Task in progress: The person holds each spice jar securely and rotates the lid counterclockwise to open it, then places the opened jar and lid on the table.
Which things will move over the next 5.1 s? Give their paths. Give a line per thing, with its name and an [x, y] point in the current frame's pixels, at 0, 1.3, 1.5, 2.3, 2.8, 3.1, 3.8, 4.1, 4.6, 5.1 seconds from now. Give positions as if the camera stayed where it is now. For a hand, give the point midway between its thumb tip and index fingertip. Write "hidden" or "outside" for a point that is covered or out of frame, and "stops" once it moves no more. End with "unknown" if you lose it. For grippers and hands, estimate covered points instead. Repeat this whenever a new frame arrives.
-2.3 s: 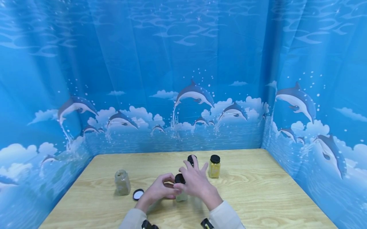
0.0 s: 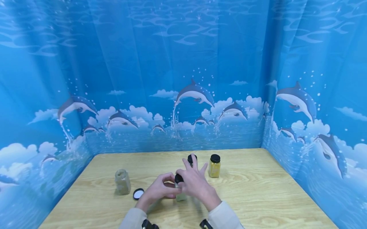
glass jar of pale green spice: [181, 193] [175, 184] [171, 182] [163, 178] stops
black lid of pale green spice jar: [179, 178] [182, 171] [183, 174] [172, 191] [165, 198] [167, 199] [159, 203] [159, 203] [159, 203] hidden
left hand: [179, 187] [174, 182] [171, 180] [162, 175] [161, 175] [161, 175] [161, 174] [158, 165] [180, 160] [190, 161]
right hand: [176, 181] [178, 172] [178, 176] [171, 195] [166, 204] [165, 202] [170, 198] [176, 186] [196, 163] [198, 158]

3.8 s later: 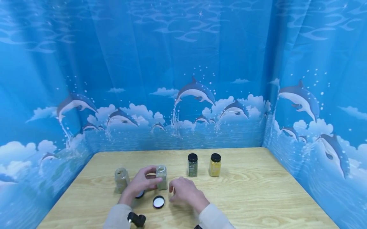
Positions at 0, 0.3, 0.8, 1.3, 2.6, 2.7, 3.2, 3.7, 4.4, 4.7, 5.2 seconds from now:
glass jar of dark green herbs: [193, 168] [193, 168] [193, 168] [193, 168] [193, 175] [194, 177] [193, 183] [193, 184] [193, 190] stops
black lid of dark green herb jar: [193, 157] [193, 157] [193, 157] [193, 157] [192, 164] [193, 165] [193, 171] [192, 172] [193, 177] stops
left hand: [161, 174] [158, 164] [181, 160] [190, 160] [194, 172] [194, 174] [194, 180] [193, 179] [192, 185] stops
right hand: [170, 197] [176, 186] [196, 162] [198, 157] [200, 161] [200, 161] [198, 166] [197, 169] [193, 175] [191, 176] [191, 178]

